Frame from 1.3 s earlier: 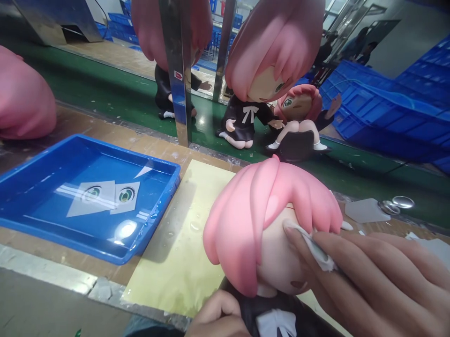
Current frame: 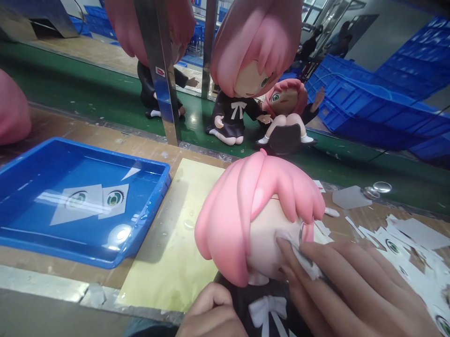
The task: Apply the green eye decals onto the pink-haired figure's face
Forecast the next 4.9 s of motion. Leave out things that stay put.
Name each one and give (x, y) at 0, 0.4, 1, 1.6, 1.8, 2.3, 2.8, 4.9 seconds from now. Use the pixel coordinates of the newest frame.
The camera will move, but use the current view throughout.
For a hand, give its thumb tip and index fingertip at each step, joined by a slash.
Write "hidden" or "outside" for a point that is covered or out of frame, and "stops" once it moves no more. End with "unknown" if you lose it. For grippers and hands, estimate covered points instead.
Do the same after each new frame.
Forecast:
pink-haired figure in black dress: hidden hidden (262, 290) (256, 302) (255, 299) (255, 298) (261, 296) hidden
small patterned wiping cloth: (301, 255) (282, 249) (420, 274) (264, 265) (265, 261) (266, 246) (302, 275) hidden
right hand: (290, 265)/(285, 254) (277, 269)/(270, 261) (377, 298)/(344, 263) (271, 273)/(255, 248) (251, 290)/(244, 253) (284, 303)/(255, 271) (334, 314)/(305, 283) unknown

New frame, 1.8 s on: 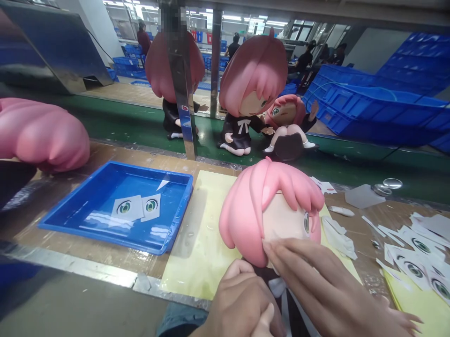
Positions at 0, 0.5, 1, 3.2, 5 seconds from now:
pink-haired figure in black dress: (271, 260) (271, 260) (275, 257) hidden (243, 212)
small patterned wiping cloth: (276, 238) (277, 227) (303, 244) hidden hidden
left hand: (265, 305)/(270, 330) (272, 305)/(273, 329) (272, 307)/(271, 333) (260, 240)/(260, 228) (115, 209)/(113, 203)
right hand: (268, 259)/(260, 232) (294, 265)/(269, 244) (330, 268)/(305, 245) unknown

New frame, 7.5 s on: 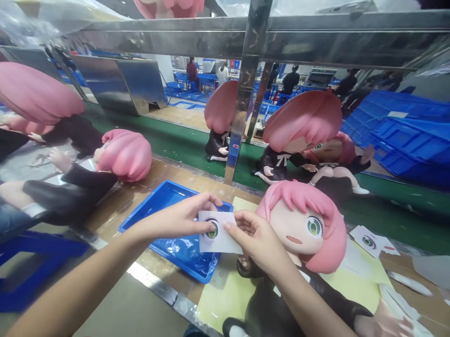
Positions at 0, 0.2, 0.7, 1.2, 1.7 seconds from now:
pink-haired figure in black dress: (295, 262) (295, 262) (295, 262) (298, 262) (315, 275)

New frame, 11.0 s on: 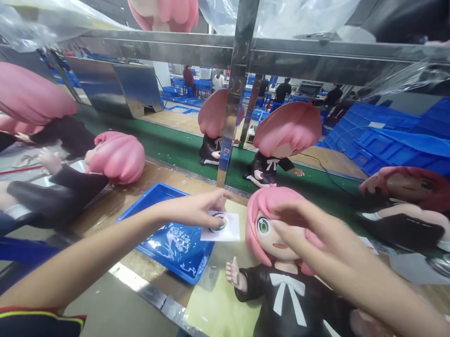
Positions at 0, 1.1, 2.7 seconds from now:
green eye decal on white paper: (220, 226) (213, 236) (193, 245)
left hand: (225, 226)/(237, 203) (211, 242)/(216, 208) (193, 231)/(191, 203)

